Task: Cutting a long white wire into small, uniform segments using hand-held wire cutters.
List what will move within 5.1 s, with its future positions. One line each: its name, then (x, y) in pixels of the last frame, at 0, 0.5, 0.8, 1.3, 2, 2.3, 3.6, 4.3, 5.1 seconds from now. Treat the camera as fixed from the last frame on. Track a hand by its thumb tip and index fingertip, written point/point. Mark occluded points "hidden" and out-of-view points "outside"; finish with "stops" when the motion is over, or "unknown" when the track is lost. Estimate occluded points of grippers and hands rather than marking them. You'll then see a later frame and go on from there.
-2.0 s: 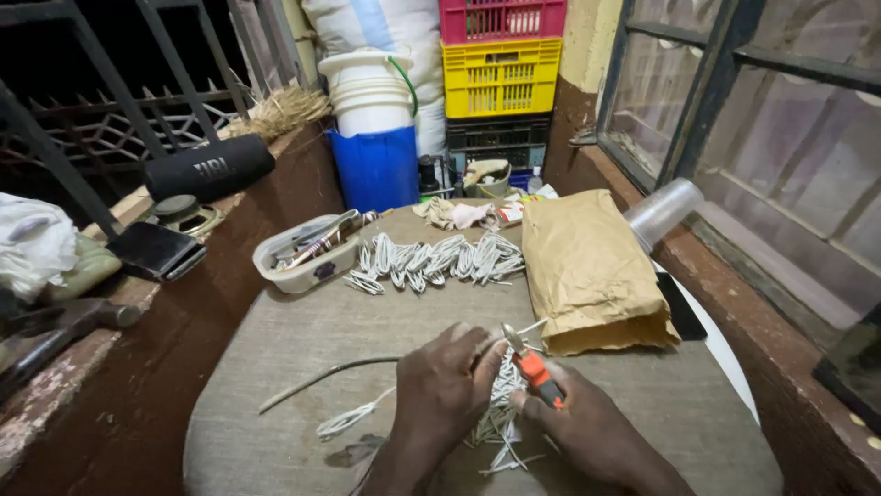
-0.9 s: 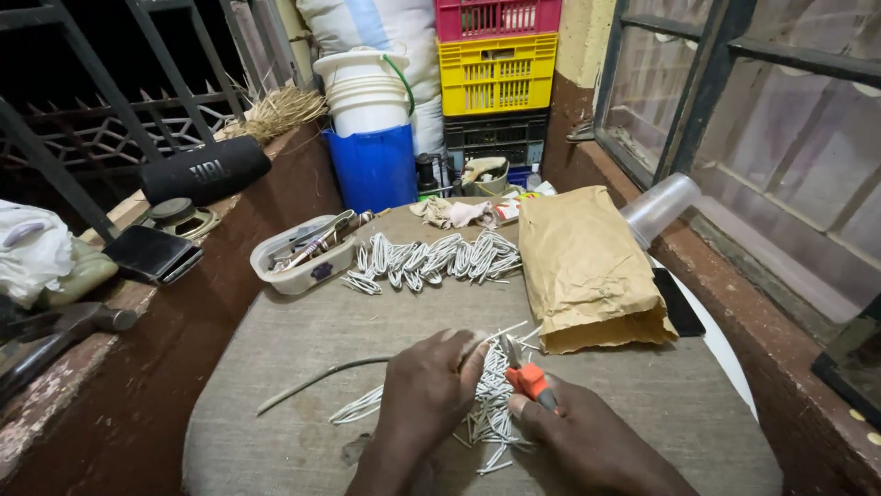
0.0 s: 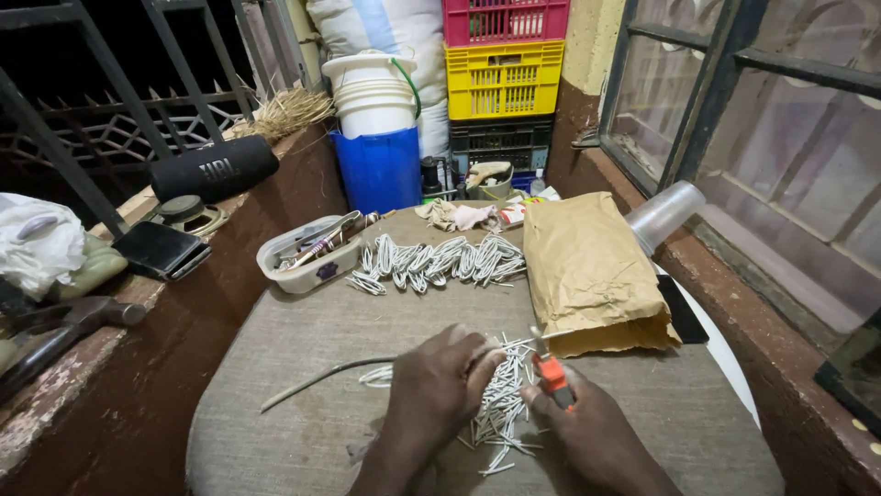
orange-handled wire cutters: (551, 372) (553, 381) (533, 392) (544, 377) (519, 375) (515, 381) (543, 373) (527, 377) (525, 387)
left hand: (499, 356)/(487, 356) (496, 365)/(501, 376) (489, 359)/(494, 364) (486, 354)/(471, 376) (486, 355)/(469, 373) (496, 363)/(490, 370) (489, 361)/(484, 377) (494, 360)/(484, 367) (500, 363)/(475, 392)
right hand: (524, 389)/(530, 392) (546, 391)/(526, 427) (535, 455)/(523, 433) (536, 403)/(578, 426) (510, 404)/(532, 420) (498, 397)/(486, 385) (525, 402)/(516, 418) (514, 399)/(506, 407) (511, 398)/(509, 435)

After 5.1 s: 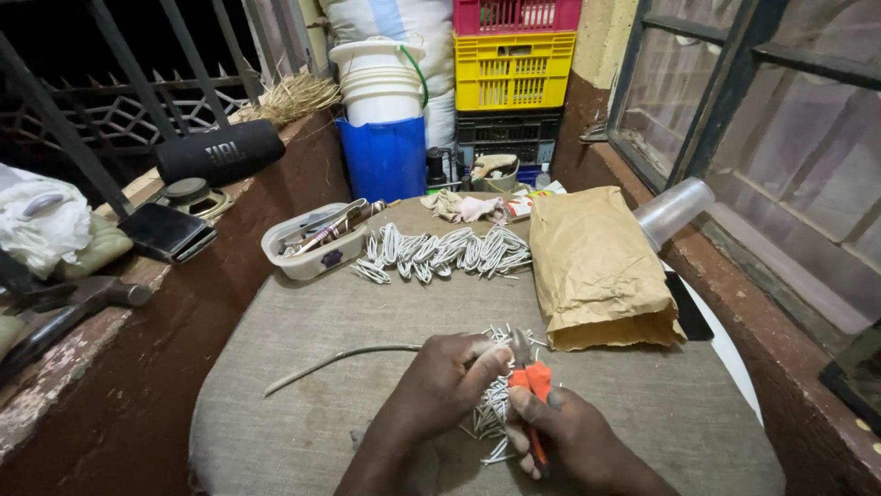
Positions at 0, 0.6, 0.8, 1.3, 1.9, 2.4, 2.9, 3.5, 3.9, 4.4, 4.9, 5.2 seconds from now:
orange-handled wire cutters: (530, 379) (523, 431) (553, 444) stops
long white wire with folded end: (489, 350) (486, 354) (496, 358) (455, 355) (557, 405) (552, 374) (556, 374) (549, 371) (556, 385) (556, 375) (551, 373) (545, 366)
left hand: (506, 354)/(480, 382) (497, 362)/(514, 348) (507, 361)/(512, 361) (440, 310)/(456, 341) (554, 421)/(521, 402) (553, 385)/(500, 375) (555, 385)/(504, 381) (551, 378)/(499, 376) (555, 391)/(513, 382) (553, 382)/(507, 373) (550, 380)/(516, 379) (546, 371)/(512, 378)
right hand: (516, 390)/(512, 426) (515, 412)/(519, 390) (519, 358)/(512, 367) (535, 357)/(530, 387) (590, 316)/(572, 332) (635, 323)/(613, 325) (616, 313)/(603, 382) (616, 316)/(592, 370) (634, 314)/(583, 349) (637, 321)/(589, 351) (611, 323)/(565, 359) (621, 337)/(568, 356)

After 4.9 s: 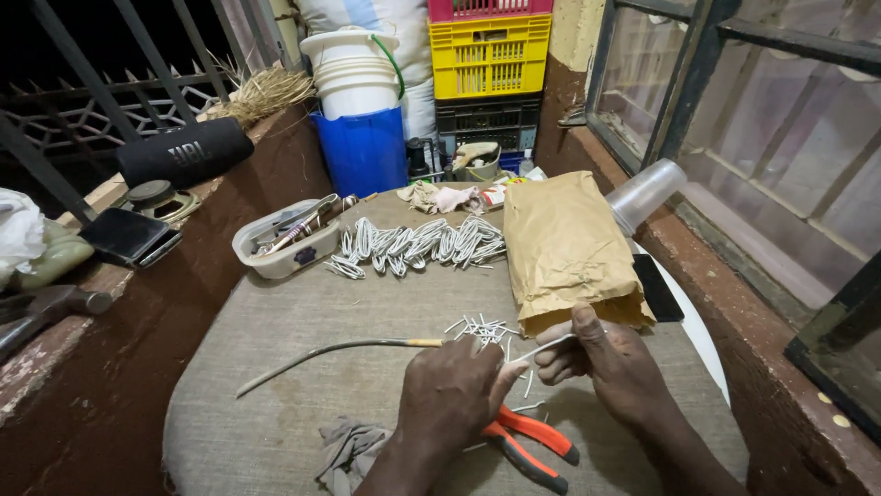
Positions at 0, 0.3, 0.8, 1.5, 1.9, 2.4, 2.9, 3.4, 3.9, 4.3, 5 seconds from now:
long white wire with folded end: (522, 360) (516, 353) (528, 355) (525, 367) (525, 374) (483, 364) (551, 417) (532, 371) (551, 374) (531, 367) (530, 368)
left hand: (521, 367)/(489, 368) (516, 359)/(484, 367) (521, 364)/(489, 394) (514, 357)/(519, 371) (519, 364)/(481, 400) (408, 298)/(437, 331) (548, 434)/(515, 398) (527, 382)/(477, 372) (548, 403)/(547, 350) (529, 388)/(509, 353) (519, 372)/(499, 402)
right hand: (578, 308)/(536, 345) (590, 321)/(539, 342) (615, 326)/(562, 323) (617, 316)/(568, 336) (597, 294)/(567, 310) (606, 323)/(577, 335) (652, 275)/(621, 276) (704, 281)/(669, 271) (712, 282)/(682, 276) (709, 297)/(682, 288) (654, 282)/(632, 277)

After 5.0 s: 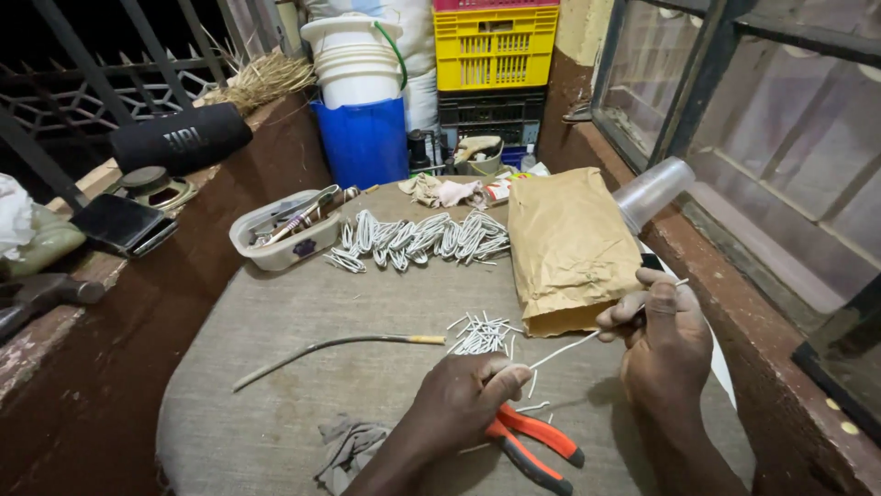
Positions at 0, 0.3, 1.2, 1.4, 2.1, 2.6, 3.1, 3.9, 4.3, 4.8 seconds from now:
long white wire with folded end: (535, 365) (531, 360) (525, 365) (534, 363) (535, 347) (551, 363) (534, 365) (530, 366) (549, 376) (544, 360)
left hand: (525, 369)/(504, 399) (523, 365)/(493, 395) (520, 390)/(528, 353) (527, 389)/(538, 351) (522, 361)/(526, 335) (535, 390)/(545, 370) (532, 387)/(516, 378) (519, 384)/(512, 359) (545, 409)/(528, 403) (540, 379)/(533, 394)
right hand: (666, 281)/(642, 275) (662, 275)/(635, 272) (672, 265)/(644, 269) (619, 289)/(580, 299) (617, 318)/(566, 338) (588, 275)/(568, 314) (583, 278)/(552, 305) (603, 275)/(569, 337) (575, 256)/(553, 328) (699, 247)/(633, 286)

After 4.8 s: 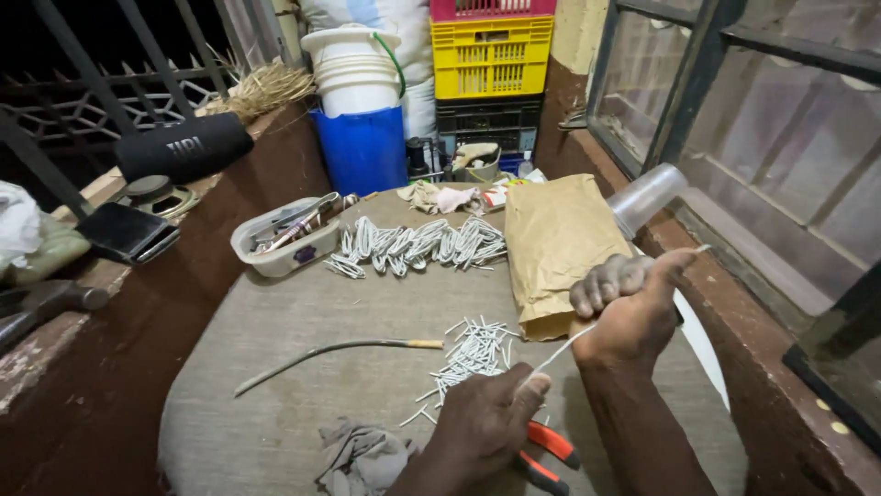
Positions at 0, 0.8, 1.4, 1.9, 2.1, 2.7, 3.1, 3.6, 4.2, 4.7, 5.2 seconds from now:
orange-handled wire cutters: (537, 446) (509, 422) (563, 367) (571, 357) (607, 351) (581, 370) (511, 344) (498, 344) (500, 335) (473, 309) (475, 329)
long white wire with folded end: (545, 362) (456, 315) (455, 327) (383, 406) (420, 381) (415, 365) (357, 363) (362, 374) (367, 376) (416, 301) (422, 302)
left hand: (542, 382)/(535, 397) (467, 343)/(471, 345) (439, 351)/(446, 319) (492, 382)/(485, 350) (525, 391)/(518, 388) (507, 341)/(508, 332) (451, 318)/(448, 313) (459, 321)/(450, 322) (460, 328)/(460, 316) (419, 309)/(415, 299) (419, 310)/(435, 295)
right hand: (695, 251)/(631, 289) (513, 450)/(530, 424) (559, 398)/(547, 391) (572, 416)/(550, 355) (598, 406)/(601, 389) (585, 429)/(562, 400) (535, 394)/(506, 376) (512, 394)/(493, 375) (490, 363)/(496, 325) (452, 339)/(474, 340) (466, 355)/(470, 352)

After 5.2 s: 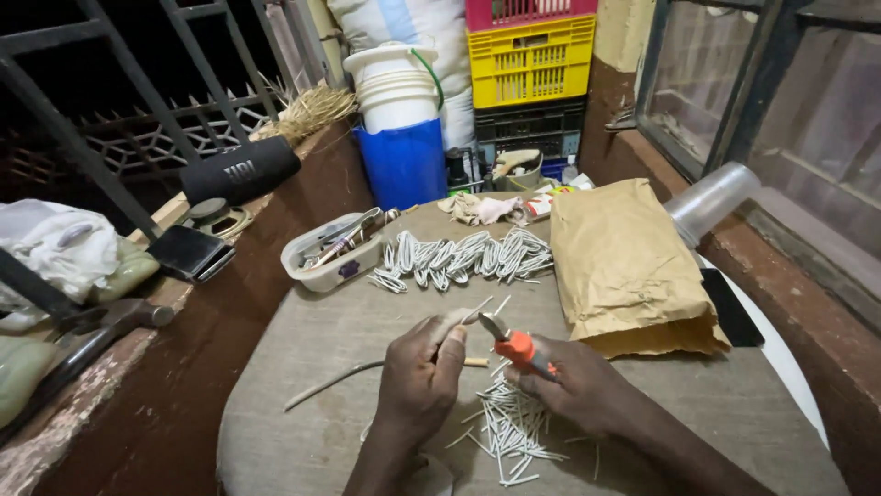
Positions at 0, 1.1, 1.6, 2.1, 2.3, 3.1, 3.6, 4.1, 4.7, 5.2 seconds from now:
orange-handled wire cutters: (518, 349) (514, 346) (518, 345) (517, 347) (527, 336) (525, 345) (519, 352) (523, 347) (521, 359) (513, 371)
long white wire with folded end: (461, 322) (475, 332) (484, 327) (480, 333) (473, 334) (475, 335) (481, 337) (476, 336) (463, 343) (457, 344)
left hand: (458, 331)/(474, 315) (481, 336)/(485, 346) (489, 337)/(494, 330) (487, 339)/(487, 336) (482, 341)/(477, 321) (479, 341)/(498, 333) (483, 345)/(481, 373) (480, 342)/(486, 336) (488, 345)/(503, 348) (487, 346)/(496, 365)
right hand: (509, 376)/(514, 372) (504, 374)/(509, 312) (499, 360)/(506, 337) (498, 368)/(535, 390) (524, 352)/(540, 344) (540, 378)/(509, 325) (528, 381)/(518, 320) (512, 364)/(524, 345) (504, 375)/(500, 408) (511, 399)/(495, 460)

